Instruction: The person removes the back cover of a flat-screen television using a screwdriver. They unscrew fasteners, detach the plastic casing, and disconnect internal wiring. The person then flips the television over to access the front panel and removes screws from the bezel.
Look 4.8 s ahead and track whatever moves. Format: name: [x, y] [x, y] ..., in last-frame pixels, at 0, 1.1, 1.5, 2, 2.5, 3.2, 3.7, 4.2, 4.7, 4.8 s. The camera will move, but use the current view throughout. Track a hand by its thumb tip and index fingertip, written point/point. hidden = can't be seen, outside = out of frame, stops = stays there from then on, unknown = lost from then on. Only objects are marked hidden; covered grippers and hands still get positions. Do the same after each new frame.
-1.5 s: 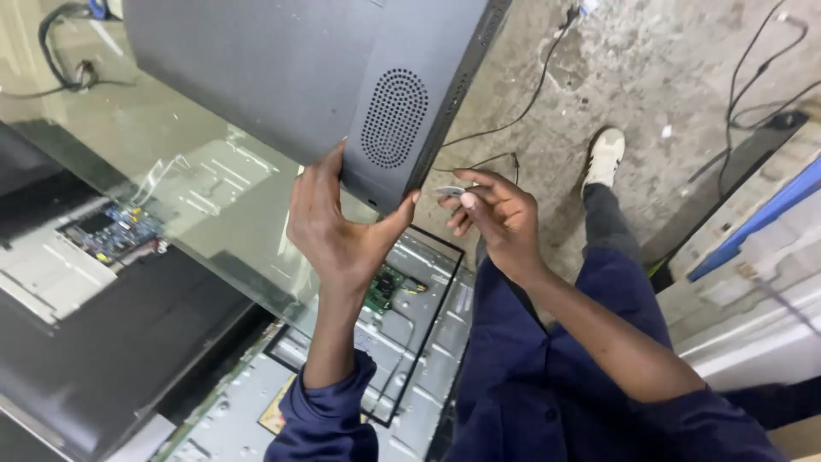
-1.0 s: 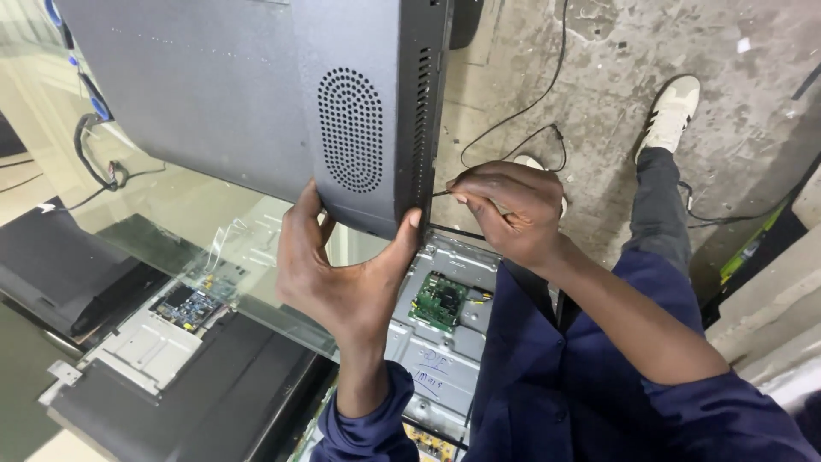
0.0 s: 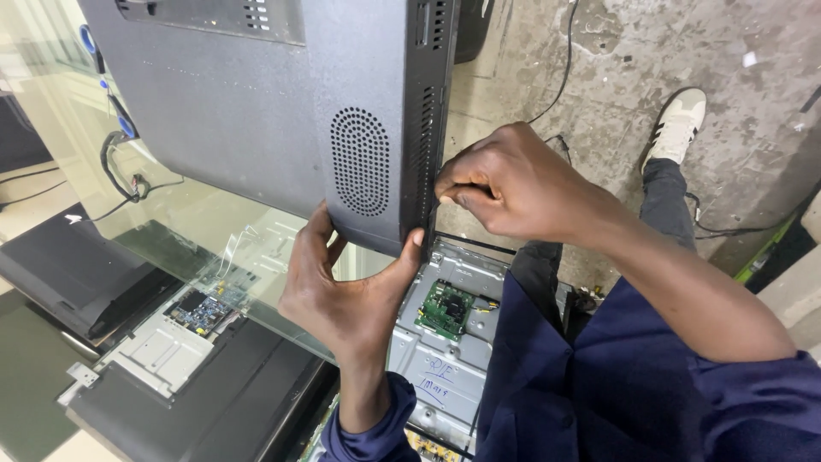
small thin metal pry tool: [437, 196] [434, 195] [437, 207] [433, 204] [438, 204] [462, 81] [458, 75] [453, 61] outside outside
shorter dark plastic speaker cover: [369, 128] [367, 125] [364, 126] [369, 125] [368, 124] [369, 122] [370, 123] [371, 122] [373, 120] [376, 107]
left hand: [417, 220]/[332, 206] [419, 220]/[337, 212] [416, 221]/[333, 204] [416, 218]/[330, 198] [413, 220]/[333, 208] [413, 222]/[328, 204] [414, 220]/[329, 202] [406, 222]/[324, 201] [443, 222]/[300, 172] [461, 183]/[308, 122]
right hand: [453, 192]/[434, 190] [450, 189]/[436, 200] [447, 199]/[443, 205] [446, 195]/[432, 200] [470, 191]/[451, 214] [485, 69]/[470, 71] [490, 50]/[467, 72] [475, 33]/[447, 48] outside outside

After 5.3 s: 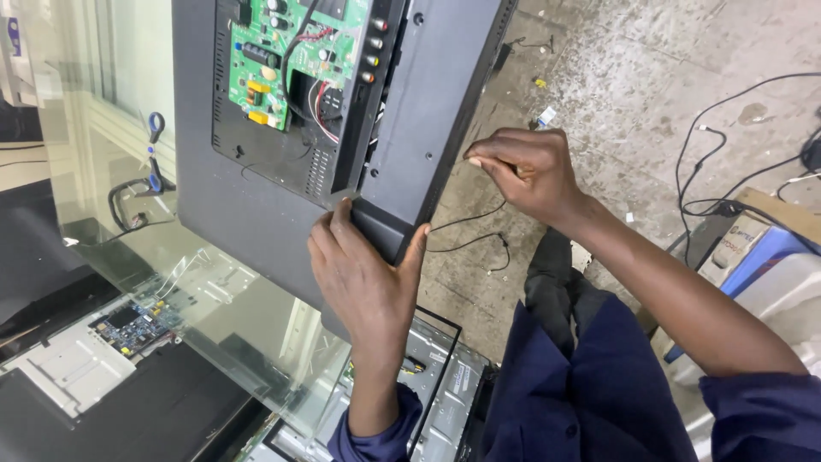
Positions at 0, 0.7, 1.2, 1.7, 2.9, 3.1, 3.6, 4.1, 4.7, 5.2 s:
small thin metal pry tool: [464, 160] [459, 158] [467, 151] [458, 157] [458, 168] [461, 169] [564, 60] outside outside outside
shorter dark plastic speaker cover: [382, 234] [393, 221] [396, 217] [390, 218] [390, 225] [391, 225] [392, 223] [374, 179] stops
longer dark plastic speaker cover: [439, 74] [439, 74] [439, 74] [439, 74] [439, 74] [439, 74] [439, 74] [439, 74] [460, 25] [454, 41]
left hand: [427, 224]/[348, 203] [428, 211]/[360, 174] [428, 214]/[360, 171] [423, 209]/[359, 170] [424, 215]/[357, 171] [427, 217]/[359, 171] [437, 224]/[359, 175] outside outside outside
right hand: [471, 155]/[465, 155] [480, 151]/[472, 158] [479, 145]/[471, 150] [467, 158]/[471, 160] [508, 162]/[465, 164] [503, 163]/[469, 165] [573, 54]/[564, 56] outside outside outside

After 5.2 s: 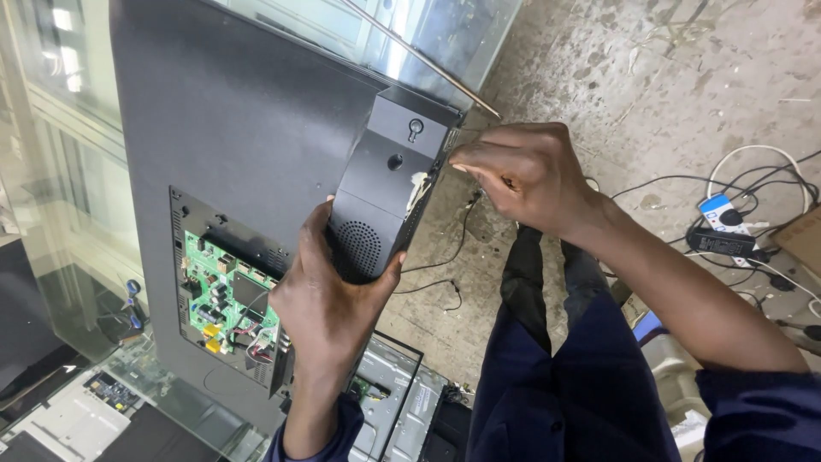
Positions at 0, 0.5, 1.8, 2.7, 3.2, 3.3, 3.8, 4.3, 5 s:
small thin metal pry tool: [448, 162] [438, 177] [406, 262] [406, 268] [411, 263] [411, 264] [405, 267] [404, 318] [383, 326]
longer dark plastic speaker cover: [357, 257] [361, 260] [369, 251] [374, 252] [376, 249] [377, 249] [375, 242] [378, 239] [372, 262]
left hand: [401, 252]/[325, 209] [398, 255]/[323, 208] [393, 256]/[323, 214] [396, 261]/[325, 213] [404, 265]/[325, 212] [410, 265]/[326, 211] [390, 265]/[324, 216] [397, 260]/[324, 224] [371, 325]/[306, 283]
right hand: [469, 154]/[451, 157] [462, 162]/[448, 172] [428, 251]/[409, 259] [415, 261]/[426, 278] [435, 253]/[409, 256] [428, 250]/[409, 256] [422, 261]/[441, 281] [420, 311]/[405, 318] [387, 330]/[379, 336]

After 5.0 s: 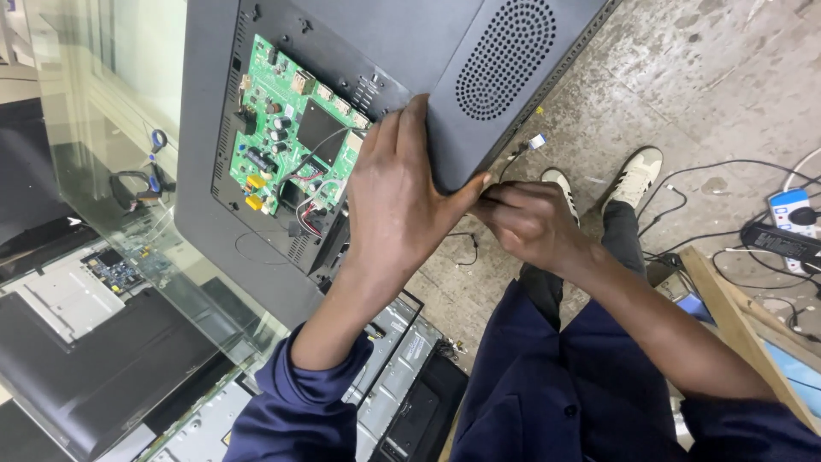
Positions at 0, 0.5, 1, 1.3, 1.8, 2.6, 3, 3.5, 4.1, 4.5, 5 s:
small thin metal pry tool: [480, 196] [479, 200] [479, 200] [498, 207] [379, 109] [280, 35] [280, 35] [280, 35] [280, 35] hidden hidden
shorter dark plastic speaker cover: [326, 280] [326, 280] [326, 280] [326, 280] [314, 331] [334, 326] [332, 361] [328, 375] [274, 359] [248, 327] [238, 322]
longer dark plastic speaker cover: [468, 128] [469, 132] [468, 130] [470, 133] [396, 172] [416, 187] [482, 259] [503, 297] [325, 288] [300, 168] [313, 135]
left hand: [489, 172]/[420, 97] [491, 171]/[420, 96] [484, 173]/[423, 101] [487, 178]/[415, 92] [313, 364]/[261, 328] [320, 381]/[281, 348] [316, 414]/[281, 377] [313, 427]/[277, 389] [235, 422]/[224, 356] [194, 363]/[220, 325] [185, 346]/[211, 322]
right hand: [480, 204]/[469, 210] [493, 203]/[472, 206] [480, 201]/[479, 212] [517, 204]/[511, 202] [392, 97]/[396, 89] [475, 191]/[392, 146] [540, 286]/[476, 223] [563, 326]/[501, 269] [345, 303]/[318, 197] [288, 127]/[322, 113] [294, 86]/[310, 74]

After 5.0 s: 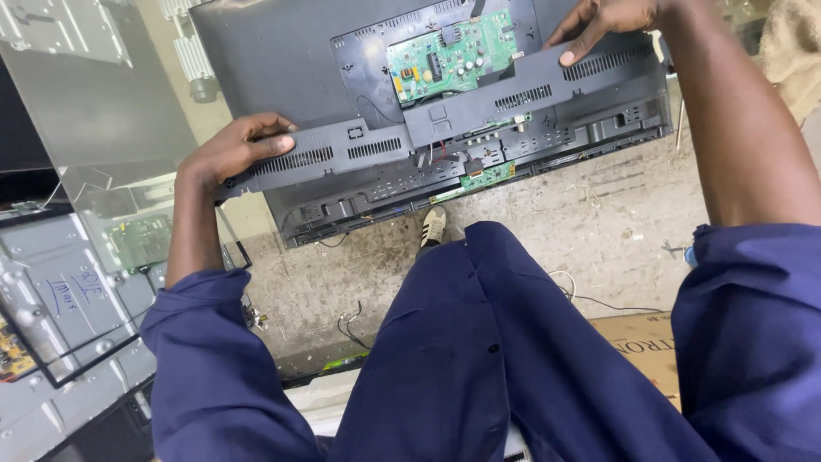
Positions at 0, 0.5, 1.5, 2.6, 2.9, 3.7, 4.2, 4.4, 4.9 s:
long screwdriver with yellow and black handle: [679, 126] [679, 126] [679, 126] [679, 126] [679, 126] outside outside [691, 203] [517, 209]
left hand: [293, 140]/[300, 137] [295, 140]/[297, 126] [313, 175]/[290, 151] [399, 170]/[387, 188] [395, 168]/[386, 191] [401, 217]/[397, 205] [411, 213]/[413, 203] [400, 202]/[392, 185] [402, 208]/[390, 177]
right hand: [566, 63]/[545, 57] [561, 61]/[546, 50] [583, 63]/[593, 18] [570, 201]/[577, 175] [664, 131]/[689, 106] [705, 82]/[700, 88] [799, 164]/[793, 154] [571, 201]/[571, 196] [436, 201]/[435, 206]

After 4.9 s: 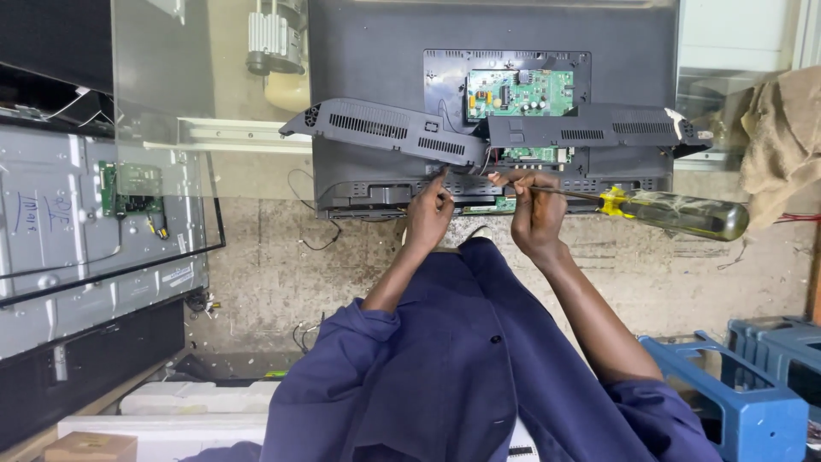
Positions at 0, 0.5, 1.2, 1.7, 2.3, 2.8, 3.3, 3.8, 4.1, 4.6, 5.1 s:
long screwdriver with yellow and black handle: [597, 198] [587, 184] [517, 148] [524, 147] [507, 136] [492, 143] [609, 163] outside [746, 179] [732, 148] [769, 150]
left hand: [449, 200]/[447, 169] [448, 198]/[446, 168] [471, 167]/[474, 168] [483, 170]/[468, 169] [483, 153]/[466, 158] [483, 159]/[464, 156] [450, 195]/[449, 177] [443, 284]/[430, 303] [418, 298]/[417, 300] [443, 303]/[436, 306] [486, 185]/[471, 172]
right hand: [520, 180]/[516, 185] [513, 173]/[510, 177] [476, 176]/[515, 86] [603, 134]/[515, 143] [468, 149]/[475, 140] [474, 156]/[475, 153] [525, 168]/[518, 168] [800, 197]/[794, 190] [729, 206]/[727, 189] [723, 175]/[730, 156] [560, 190]/[555, 172]

